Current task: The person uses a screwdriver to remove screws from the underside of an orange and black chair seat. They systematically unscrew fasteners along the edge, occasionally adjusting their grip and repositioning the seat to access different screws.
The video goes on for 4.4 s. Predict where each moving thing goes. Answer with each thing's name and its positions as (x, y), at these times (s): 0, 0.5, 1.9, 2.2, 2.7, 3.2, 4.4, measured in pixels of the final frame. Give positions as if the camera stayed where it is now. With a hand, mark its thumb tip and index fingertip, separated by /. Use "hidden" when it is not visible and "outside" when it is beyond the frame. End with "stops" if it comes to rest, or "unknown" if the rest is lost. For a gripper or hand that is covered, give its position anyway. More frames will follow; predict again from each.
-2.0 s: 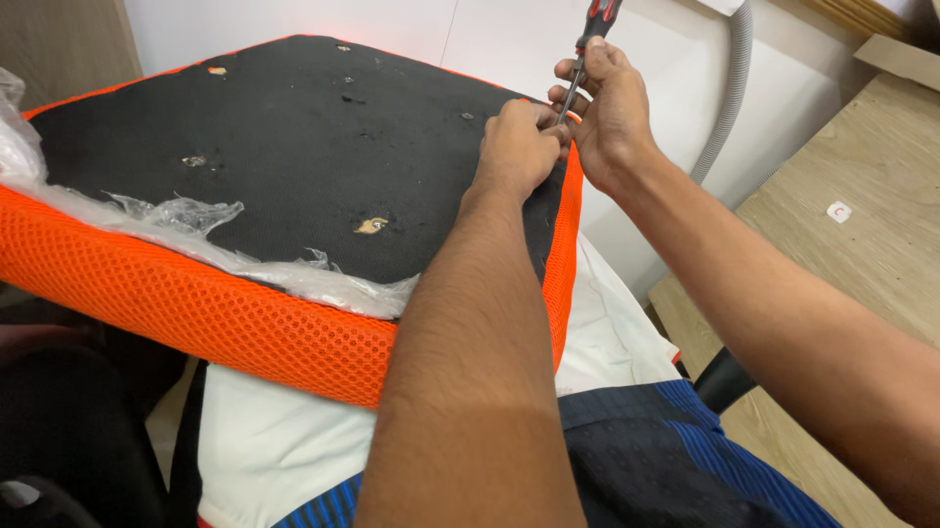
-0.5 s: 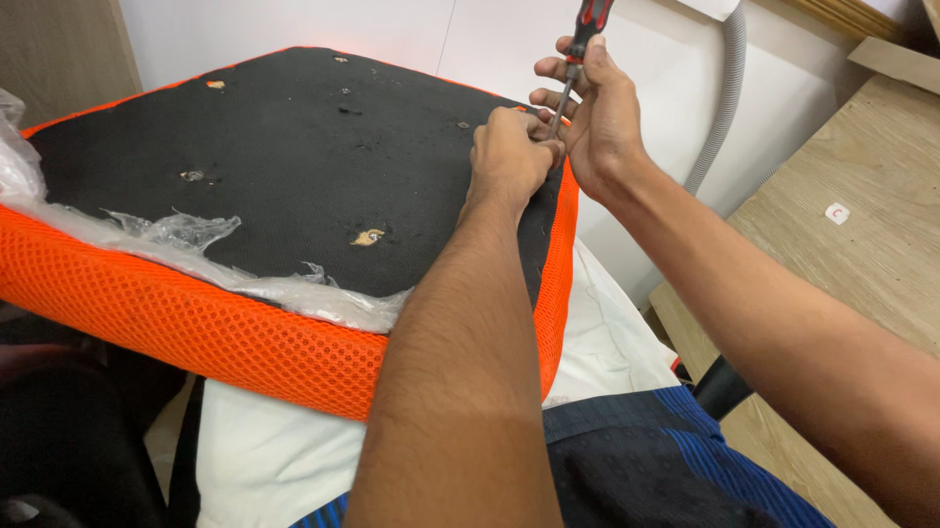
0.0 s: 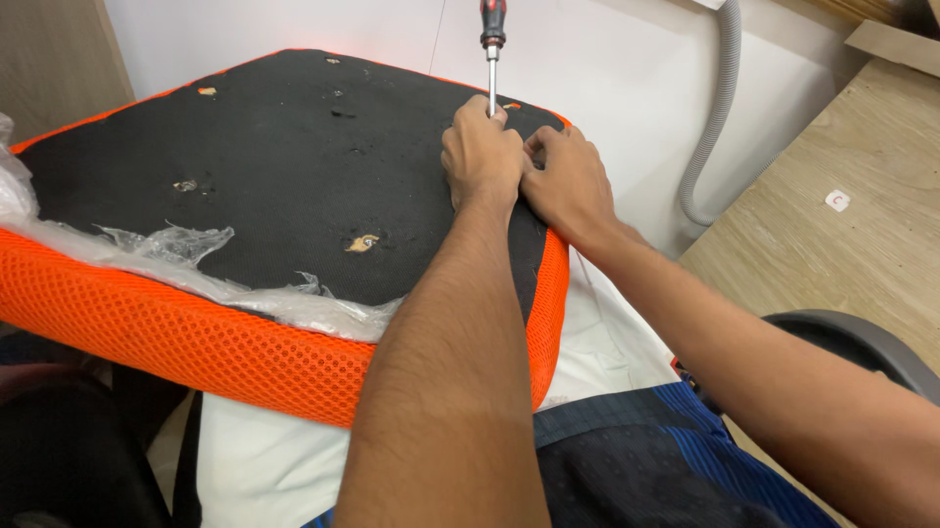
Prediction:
red and black screwdriver: (493, 47) (528, 86) (534, 114) stops
left hand: (500, 122)/(501, 122) (499, 132)/(497, 135) (502, 134)/(501, 144) stops
right hand: (517, 154)/(528, 157) (550, 181)/(527, 167) (531, 167)/(527, 149) (542, 167)/(518, 147) stops

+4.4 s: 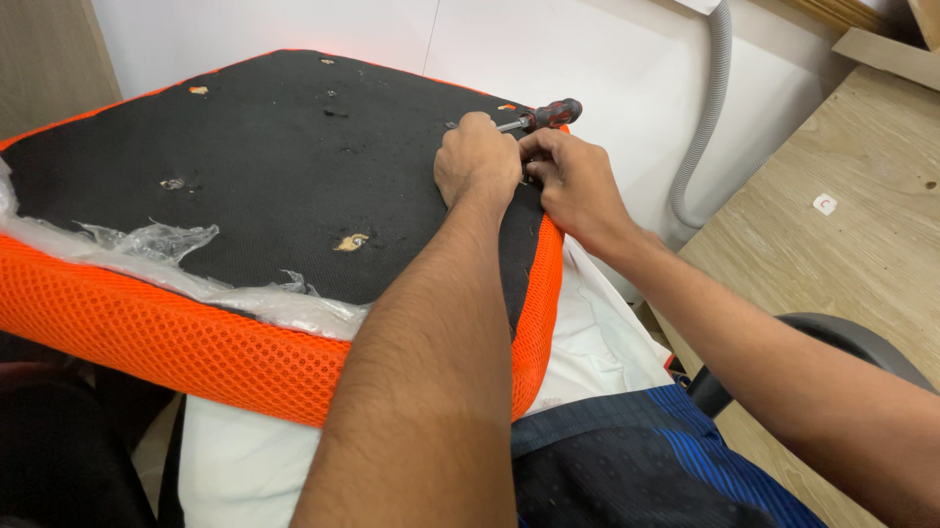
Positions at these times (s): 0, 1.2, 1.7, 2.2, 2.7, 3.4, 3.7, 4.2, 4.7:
orange and black chair seat: (279, 221) (278, 222) (280, 219) (287, 216) (326, 221) (346, 206) (329, 217) (380, 194) (390, 194)
red and black screwdriver: (529, 122) (531, 122) (531, 119) (537, 110) (523, 60) (467, 90) (458, 96) (401, 54) (255, 101)
left hand: (495, 139)/(494, 148) (495, 138)/(494, 146) (496, 135)/(496, 144) (501, 124)/(502, 134) (478, 80)/(479, 91) (420, 111)/(425, 121) (414, 120)/(418, 130) (323, 72)/(342, 93) (131, 115)/(144, 133)
right hand: (533, 167)/(516, 155) (540, 168)/(523, 158) (551, 169)/(546, 180) (536, 164)/(524, 189) (553, 170)/(539, 176) (568, 161)/(557, 183) (559, 189)/(546, 212) (584, 177)/(572, 194) (589, 179)/(574, 192)

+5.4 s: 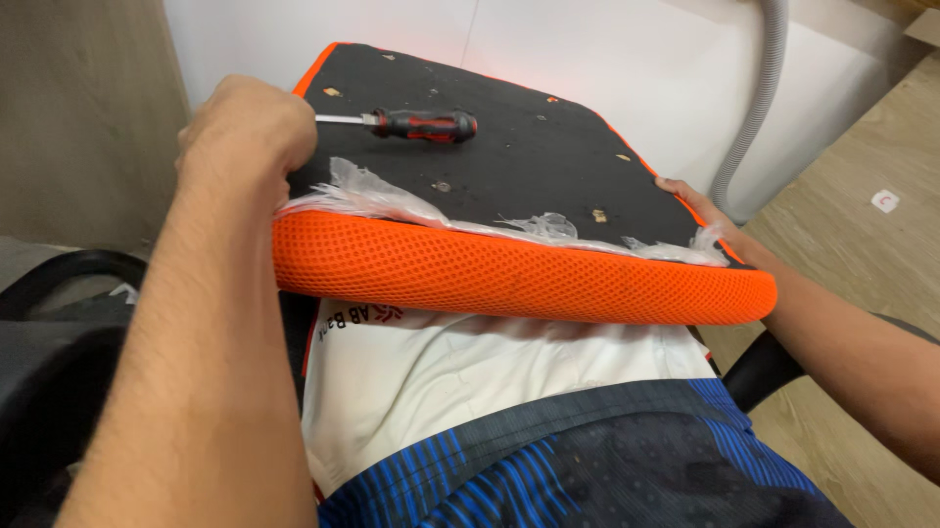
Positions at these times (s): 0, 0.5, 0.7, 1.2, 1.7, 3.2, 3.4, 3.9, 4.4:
orange and black chair seat: (477, 188) (456, 190) (446, 193) (445, 188) (445, 186) (453, 190) (450, 192) (447, 189) (443, 190)
red and black screwdriver: (376, 122) (451, 154) (492, 158) (567, 143) (560, 128) (511, 106) (515, 109) (538, 102) (554, 88)
torn clear plastic wrap: (404, 205) (436, 215) (467, 222) (453, 216) (533, 233) (527, 244) stops
small metal screw: hidden hidden hidden hidden (612, 183) (591, 198) (592, 198) (594, 198) hidden
left hand: (274, 141)/(270, 141) (377, 179)/(371, 154) (440, 176)/(438, 152) (547, 172)/(541, 168) (540, 142)/(523, 155) (533, 142)/(542, 143) (532, 144)/(540, 146) (545, 150)/(552, 148) (556, 143)/(565, 139)
right hand: (667, 182)/(647, 193) (644, 183)/(633, 209) (641, 183)/(631, 213) (672, 162)/(649, 187) (613, 180)/(604, 161) (594, 211)/(589, 196) (621, 186)/(620, 171) (600, 205)/(594, 193) (591, 207)/(608, 203)

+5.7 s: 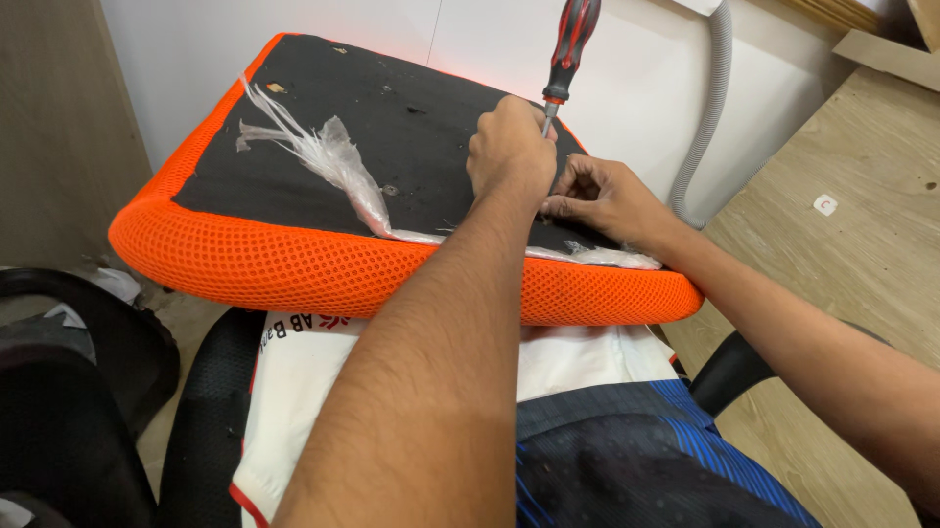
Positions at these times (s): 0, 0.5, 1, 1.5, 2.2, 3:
red and black screwdriver: (555, 95) (553, 93) (555, 89) (554, 89) (558, 78) (613, 83)
left hand: (546, 138)/(549, 144) (545, 140)/(547, 142) (544, 140)/(547, 139) (542, 138)/(545, 141) (549, 127)/(554, 130) (596, 126)/(593, 130)
right hand: (546, 207)/(558, 200) (546, 206)/(557, 202) (559, 206)/(556, 195) (548, 202)/(561, 198) (555, 194)/(552, 189) (575, 161)/(564, 161)

